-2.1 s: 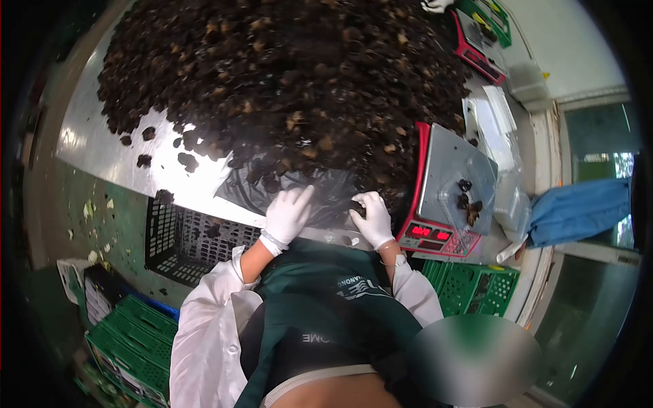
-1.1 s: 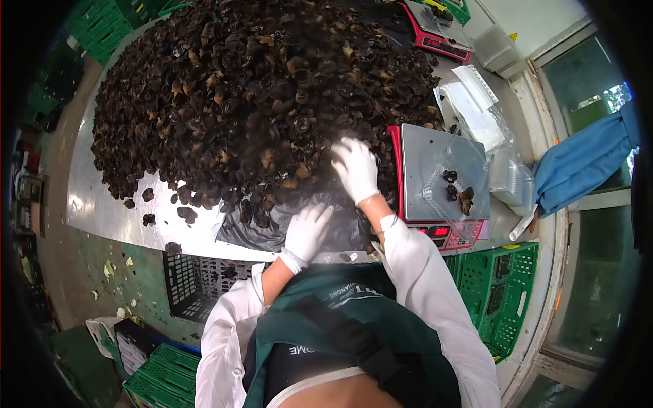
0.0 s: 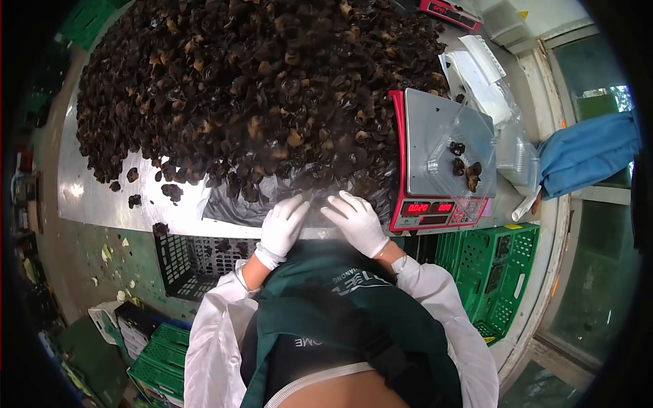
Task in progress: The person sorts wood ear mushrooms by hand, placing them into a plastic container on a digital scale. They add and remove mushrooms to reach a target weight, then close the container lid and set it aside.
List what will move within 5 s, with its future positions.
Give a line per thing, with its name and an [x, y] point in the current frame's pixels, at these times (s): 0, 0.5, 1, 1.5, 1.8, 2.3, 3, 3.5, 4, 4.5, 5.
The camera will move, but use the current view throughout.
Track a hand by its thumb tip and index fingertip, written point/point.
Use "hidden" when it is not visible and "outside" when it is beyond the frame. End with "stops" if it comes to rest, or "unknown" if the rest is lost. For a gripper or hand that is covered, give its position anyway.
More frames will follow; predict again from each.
handful of wood ear mushrooms: hidden hidden hidden hidden [304, 193] [335, 183] [476, 166] hidden hidden hidden hidden
handful of wood ear mushrooms: hidden hidden hidden hidden [360, 186] [395, 182] [485, 177] hidden hidden hidden hidden
left hand: [302, 217]/[308, 202] [299, 202]/[306, 186] [315, 215]/[309, 186] [318, 212]/[325, 194] [313, 193]/[312, 181] [315, 156]/[340, 147] [467, 148]/[465, 133] [269, 210]/[265, 202] [351, 230]/[359, 217] [316, 217]/[320, 201] [295, 220]/[274, 191]
right hand: [340, 221]/[326, 208] [350, 185]/[341, 171] [338, 192]/[341, 169] [334, 211]/[337, 187] [352, 185]/[352, 175] [418, 171]/[390, 158] [486, 181]/[494, 168] [469, 207]/[475, 194] [326, 180]/[319, 154] [340, 172]/[328, 151] [311, 168]/[307, 147]

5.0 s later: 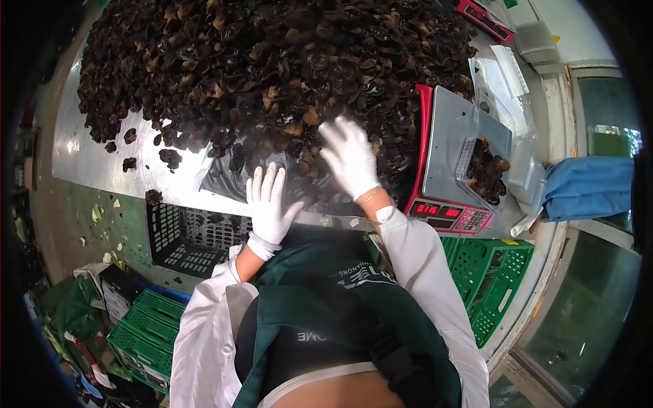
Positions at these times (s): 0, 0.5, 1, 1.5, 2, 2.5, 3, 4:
handful of wood ear mushrooms: hidden hidden hidden hidden [311, 182] [342, 162] [472, 154] [501, 184]
handful of wood ear mushrooms: hidden hidden hidden hidden [356, 184] [395, 167] [514, 175] [525, 167]
left hand: [299, 203]/[282, 170] [311, 215]/[297, 171] [313, 209]/[316, 172] [321, 200]/[327, 181] [315, 186]/[316, 172] [321, 149]/[339, 131] [460, 129]/[480, 122] [497, 168]/[503, 162]
right hand: [325, 151]/[325, 128] [372, 168]/[367, 145] [344, 178]/[339, 160] [335, 202]/[335, 169] [350, 185]/[354, 167] [419, 154]/[399, 136] [535, 169]/[524, 150] [540, 161]/[532, 147]

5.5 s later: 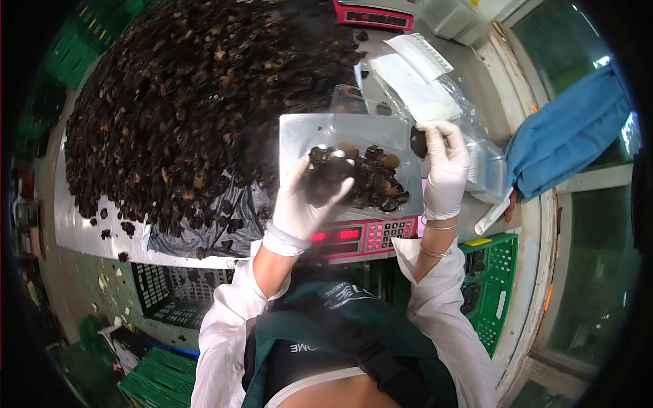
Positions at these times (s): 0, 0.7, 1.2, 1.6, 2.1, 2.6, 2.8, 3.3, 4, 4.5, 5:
dark wood ear mushroom piece: hidden hidden hidden hidden hidden [367, 165] [364, 166] [319, 159] hidden hidden hidden
left hand: [305, 157]/[323, 148] [286, 170]/[288, 157] [273, 174]/[272, 158] [324, 158]/[327, 141] [335, 205]/[329, 191] [306, 210]/[305, 203] [287, 252]/[286, 249] [201, 260]/[193, 245] [224, 228]/[216, 215] [358, 214]/[361, 192] [351, 174]/[355, 165]
right hand: [413, 133]/[408, 130] [361, 273]/[358, 264] [431, 201]/[436, 189] [408, 192]/[412, 178] [389, 161]/[391, 153] [375, 165]/[386, 162] [368, 168]/[374, 165] [327, 166]/[332, 155] [404, 210]/[416, 178] [413, 179]/[416, 168] [424, 180]/[423, 167]

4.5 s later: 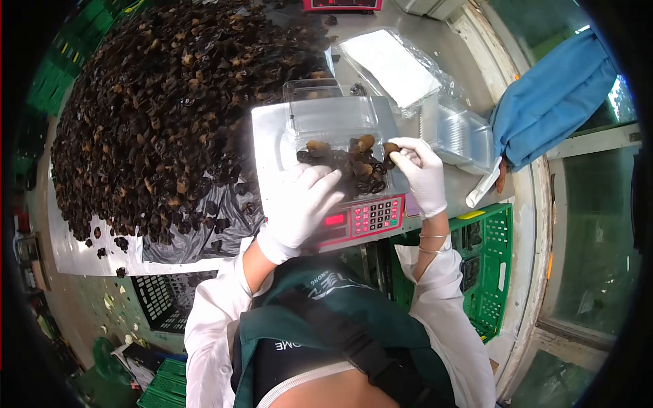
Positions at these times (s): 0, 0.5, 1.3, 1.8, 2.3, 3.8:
clear plastic clamshell container: [335, 148] [335, 148] [335, 148] [335, 148] [335, 148] [340, 227]
left hand: [337, 198]/[337, 175] [324, 158]/[326, 149] [146, 283]/[146, 275] [289, 209]/[292, 198] [324, 193]/[330, 172] [282, 186]/[282, 162]
right hand: [391, 157]/[393, 145] [403, 157]/[401, 143] [346, 174]/[353, 154] [393, 165]/[400, 146] [388, 177]/[390, 161] [399, 206]/[417, 178]

